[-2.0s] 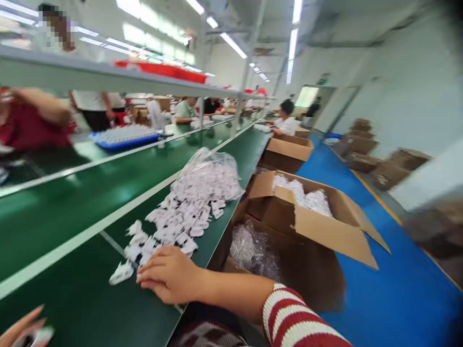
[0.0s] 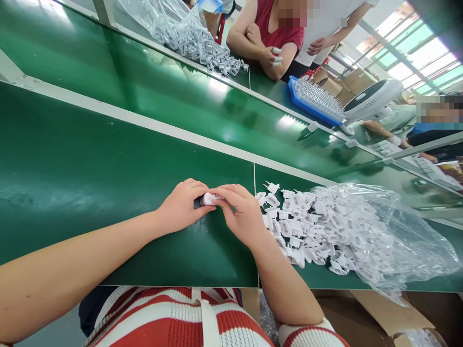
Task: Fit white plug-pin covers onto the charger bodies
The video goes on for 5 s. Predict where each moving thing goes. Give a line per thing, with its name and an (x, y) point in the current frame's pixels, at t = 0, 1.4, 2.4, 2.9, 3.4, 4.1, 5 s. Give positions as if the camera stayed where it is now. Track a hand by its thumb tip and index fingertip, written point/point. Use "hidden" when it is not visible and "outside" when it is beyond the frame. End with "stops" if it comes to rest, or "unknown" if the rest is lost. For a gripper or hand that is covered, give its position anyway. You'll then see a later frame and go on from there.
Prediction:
white charger body: (200, 201) (187, 110) hidden hidden hidden hidden hidden
white plug-pin cover: (210, 199) (184, 103) hidden hidden hidden hidden hidden
white plug-pin cover: hidden hidden hidden hidden hidden (439, 143) (458, 160)
white plug-pin cover: hidden hidden hidden hidden hidden (372, 173) (407, 152)
left hand: (215, 207)/(216, 198) (195, 112)/(182, 112) unknown
right hand: (221, 197)/(208, 194) (262, 240)/(280, 219) (280, 233)/(274, 229) (281, 233)/(275, 240) (287, 238)/(280, 242) (438, 177)/outside outside/(437, 149)

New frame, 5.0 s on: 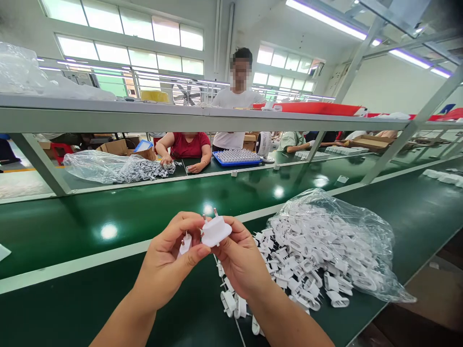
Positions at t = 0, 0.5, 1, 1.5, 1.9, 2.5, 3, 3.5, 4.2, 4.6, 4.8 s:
white plug-pin cover: (216, 230) (215, 225) (215, 230) (213, 233) (208, 236) (204, 240) (210, 233) (209, 237) (212, 266) (208, 271) (210, 270)
white plug-pin cover: (185, 245) (189, 242) (192, 259) (190, 262) (187, 248) (183, 251) (183, 251) (180, 255) (180, 245) (183, 248) (184, 252)
left hand: (206, 244)/(207, 226) (209, 241)/(207, 216) (206, 232)/(212, 220) (204, 236)/(207, 225) (207, 241)/(215, 226) (202, 246)/(205, 227) (205, 241)/(202, 221) (185, 221)/(198, 227) (169, 219)/(189, 220) (171, 232)/(194, 228) (173, 240)/(198, 230)
right hand: (217, 231)/(215, 223) (225, 232)/(220, 224) (224, 238)/(230, 233) (227, 239)/(230, 238) (227, 248)/(222, 250) (214, 242)/(218, 233) (219, 234)/(217, 226) (216, 239)/(214, 231) (206, 239)/(202, 249) (188, 263)/(188, 260) (192, 265)/(192, 267)

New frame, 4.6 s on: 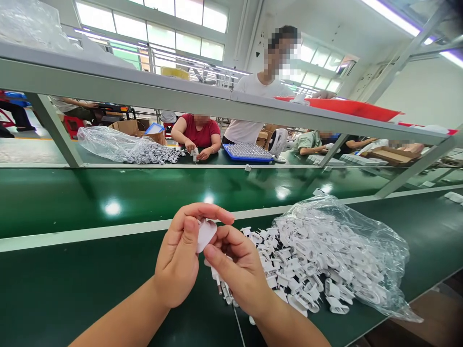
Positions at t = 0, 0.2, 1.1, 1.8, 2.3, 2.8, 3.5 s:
white plug-pin cover: (226, 260) (228, 260) (222, 275) (216, 282) (210, 290) (207, 294) (283, 112)
white plug-pin cover: (205, 234) (208, 238) (203, 238) (208, 240) (180, 228) (145, 214) hidden
left hand: (194, 216)/(217, 215) (198, 225)/(223, 218) (217, 234)/(224, 221) (197, 259)/(212, 216) (219, 234)/(234, 214) (128, 200)/(149, 191) unknown
right hand: (206, 249)/(204, 247) (210, 252)/(208, 254) (222, 259)/(210, 250) (213, 251)/(208, 248) (230, 224)/(219, 239) (203, 305)/(202, 293) (273, 119)/(270, 102)

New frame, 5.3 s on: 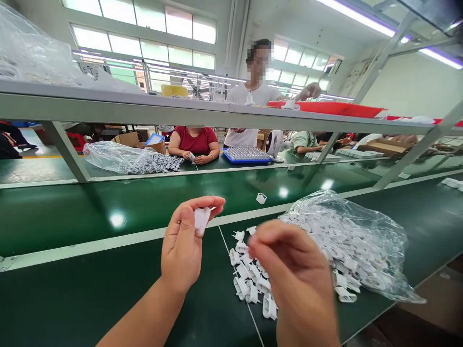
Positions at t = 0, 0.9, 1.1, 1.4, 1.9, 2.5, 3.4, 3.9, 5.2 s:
white plug-pin cover: (201, 220) (214, 232) (220, 234) (214, 230) (215, 232) (217, 234) (242, 238) (234, 224) (204, 275)
white charger body: (261, 199) (261, 199) (261, 199) (261, 199) (261, 199) (261, 199) (261, 199) (203, 207) (194, 259)
left hand: (185, 207)/(212, 204) (210, 237)/(231, 217) (211, 234)/(230, 214) (209, 234)/(228, 213) (212, 238)/(230, 214) (205, 232)/(225, 213) (243, 246)/(242, 217) (208, 208)/(203, 204) (204, 285)/(211, 265)
right hand: (255, 265)/(255, 249) (221, 228)/(215, 231) (227, 221)/(218, 232) (222, 228)/(217, 228) (223, 228)/(219, 233) (243, 218)/(216, 222) (246, 223)/(244, 236) (241, 220)/(237, 219) (220, 258)/(207, 259)

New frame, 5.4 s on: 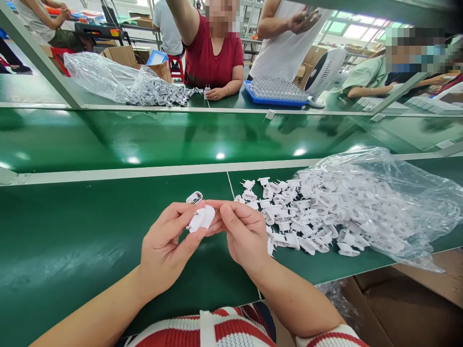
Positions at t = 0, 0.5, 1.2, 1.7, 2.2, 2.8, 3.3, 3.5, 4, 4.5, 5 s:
white plug-pin cover: (201, 219) (207, 228) (205, 227) (205, 230) (204, 222) (212, 205) (207, 194) (206, 192) (200, 202) (197, 205) (210, 193)
white charger body: (194, 198) (194, 198) (194, 198) (194, 198) (194, 198) (194, 198) (195, 201) (200, 206) (199, 200) (200, 204) (204, 201)
left hand: (200, 227)/(210, 210) (205, 237)/(212, 215) (200, 235)/(212, 217) (197, 238)/(208, 218) (196, 233)/(212, 213) (167, 212)/(191, 199) (198, 213)/(193, 202) (193, 212)/(194, 207) (199, 210)/(197, 202) (198, 209)/(200, 199) (212, 211)/(201, 196)
right hand: (225, 205)/(208, 202) (222, 210)/(211, 212) (226, 209)/(212, 211) (228, 212)/(214, 214) (212, 224)/(208, 205) (215, 202)/(208, 203) (210, 195)/(211, 188) (209, 196)/(211, 187) (199, 208)/(200, 194) (195, 208)/(200, 191) (216, 192)/(214, 184)

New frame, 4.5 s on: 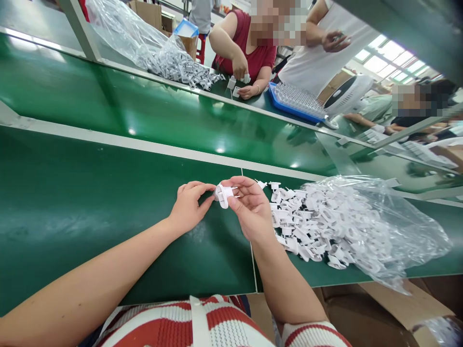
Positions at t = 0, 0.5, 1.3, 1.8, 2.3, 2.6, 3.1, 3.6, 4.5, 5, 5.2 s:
white plug-pin cover: (225, 195) (247, 185) (207, 201) (205, 201) (218, 206) (291, 252) (280, 132) hidden hidden hidden hidden
white charger body: (217, 194) (221, 191) (201, 203) (197, 204) (214, 211) (235, 220) (224, 135) (245, 89) stops
left hand: (215, 198)/(217, 189) (227, 203)/(218, 186) (211, 208)/(213, 200) (210, 208)/(212, 201) (213, 207)/(212, 198) (207, 200)/(203, 187) (182, 129)/(169, 124) unknown
right hand: (229, 197)/(233, 181) (246, 185)/(245, 177) (218, 199)/(207, 195) (219, 199)/(205, 197) (214, 201)/(208, 181) (222, 200)/(236, 176) (233, 210)/(237, 185) (234, 210)/(235, 187) (219, 210)/(213, 198) stops

